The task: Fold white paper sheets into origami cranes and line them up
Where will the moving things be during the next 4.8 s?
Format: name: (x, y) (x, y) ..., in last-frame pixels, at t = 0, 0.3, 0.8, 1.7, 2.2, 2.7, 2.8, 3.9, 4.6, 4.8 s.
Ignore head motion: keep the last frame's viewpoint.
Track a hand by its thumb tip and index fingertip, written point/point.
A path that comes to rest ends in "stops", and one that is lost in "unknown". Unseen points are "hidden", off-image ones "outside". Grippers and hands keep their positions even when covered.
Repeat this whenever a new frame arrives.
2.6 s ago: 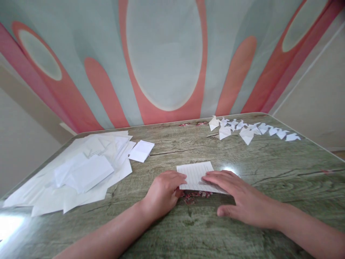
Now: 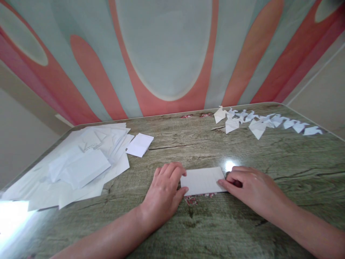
left hand: (185, 187)/(187, 178) (190, 200)/(207, 194) (190, 206)/(205, 192) (172, 210)/(182, 198) (190, 192)/(193, 168) (188, 192)/(194, 168) (188, 192)/(196, 168) (192, 194)/(202, 178) (182, 194)/(192, 194) (182, 199)/(194, 191)
right hand: (222, 180)/(237, 192) (222, 180)/(237, 191) (217, 205)/(204, 194) (240, 199)/(230, 197) (219, 185)/(213, 165) (221, 186)/(217, 161) (221, 187)/(217, 161) (223, 181)/(218, 180) (229, 195)/(209, 191) (228, 193)/(211, 189)

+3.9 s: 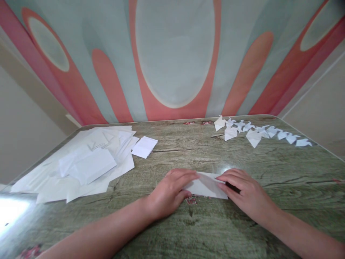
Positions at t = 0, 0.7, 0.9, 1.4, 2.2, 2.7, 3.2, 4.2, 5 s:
left hand: (193, 193)/(202, 179) (184, 192)/(193, 193) (183, 197)/(194, 191) (189, 190)/(183, 190) (187, 187)/(178, 193) (187, 185)/(178, 192) (187, 186)/(179, 188) (183, 210)/(190, 195) (195, 192)/(195, 168)
right hand: (221, 183)/(217, 182) (227, 195)/(209, 191) (225, 194)/(210, 189) (220, 186)/(229, 197) (222, 186)/(229, 196) (222, 185)/(230, 196) (222, 184)/(232, 196) (231, 208)/(216, 197) (223, 182)/(216, 170)

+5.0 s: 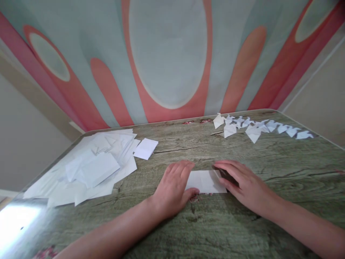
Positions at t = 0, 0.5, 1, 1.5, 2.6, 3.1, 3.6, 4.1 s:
white lined square paper sheet: (205, 181) (209, 185) (200, 179) (201, 174) (199, 176) (198, 177) (198, 178) (198, 175)
left hand: (196, 190)/(195, 167) (199, 192)/(207, 169) (189, 191)/(196, 192) (185, 185)/(190, 185) (182, 182)/(178, 188) (182, 184)/(178, 189) (182, 184)/(178, 188) (193, 198)/(202, 188)
right hand: (223, 179)/(216, 168) (223, 186)/(214, 175) (218, 198)/(205, 189) (225, 186)/(218, 187) (221, 179)/(227, 185) (219, 179)/(229, 184) (219, 179)/(231, 185) (218, 196)/(204, 189)

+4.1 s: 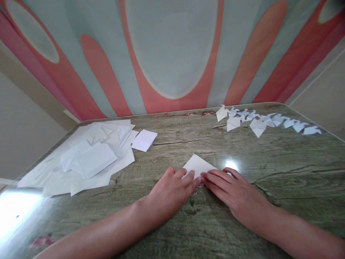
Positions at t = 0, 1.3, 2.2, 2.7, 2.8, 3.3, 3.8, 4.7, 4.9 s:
white lined square paper sheet: (197, 168) (210, 155) (202, 173) (201, 167) stops
left hand: (192, 191)/(201, 181) (190, 176)/(193, 154) (180, 180)/(187, 182) (185, 179)/(182, 180) (184, 175)/(179, 179) (182, 170)/(178, 175) (184, 170)/(177, 174) (191, 186)/(200, 174) (182, 191)/(190, 176)
right hand: (217, 190)/(203, 181) (225, 164)/(222, 156) (223, 176)/(214, 175) (220, 172)/(224, 177) (221, 170)/(225, 176) (219, 169)/(226, 174) (220, 168)/(227, 174) (212, 189)/(203, 175) (221, 186)/(213, 172)

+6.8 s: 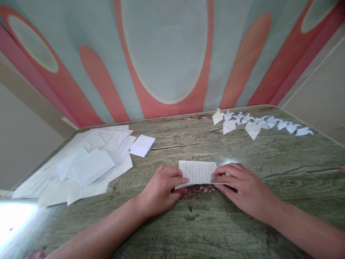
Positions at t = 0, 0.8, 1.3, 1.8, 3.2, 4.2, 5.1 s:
white lined square paper sheet: (199, 174) (202, 166) (203, 165) (206, 179) (208, 179) (205, 170) (238, 56)
left hand: (187, 190)/(192, 183) (184, 174)/(180, 173) (187, 174)/(177, 176) (185, 183)/(195, 183) (185, 184)/(190, 184) (199, 190)/(196, 192) (223, 87)/(215, 98)
right hand: (219, 183)/(214, 184) (220, 175)/(218, 175) (217, 177)/(211, 165) (226, 192)/(211, 189) (230, 183)/(220, 180) (222, 174)/(222, 154) (255, 74)/(249, 82)

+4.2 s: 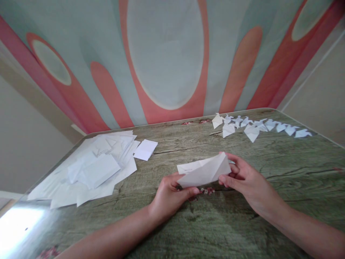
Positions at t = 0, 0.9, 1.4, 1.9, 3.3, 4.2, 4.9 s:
white lined square paper sheet: (205, 171) (224, 74) (220, 89) (240, 71) (250, 82) (227, 101) (220, 84)
left hand: (199, 190)/(196, 192) (212, 99)/(208, 107) (206, 104)/(193, 67) (213, 99)/(210, 98) (222, 108)/(217, 114) (212, 110)/(212, 124) (199, 97)/(196, 109)
right hand: (220, 175)/(220, 156) (237, 89)/(235, 94) (223, 111)/(223, 96) (240, 100)/(232, 109) (234, 104)/(232, 100) (222, 124)/(215, 116) (222, 107)/(219, 103)

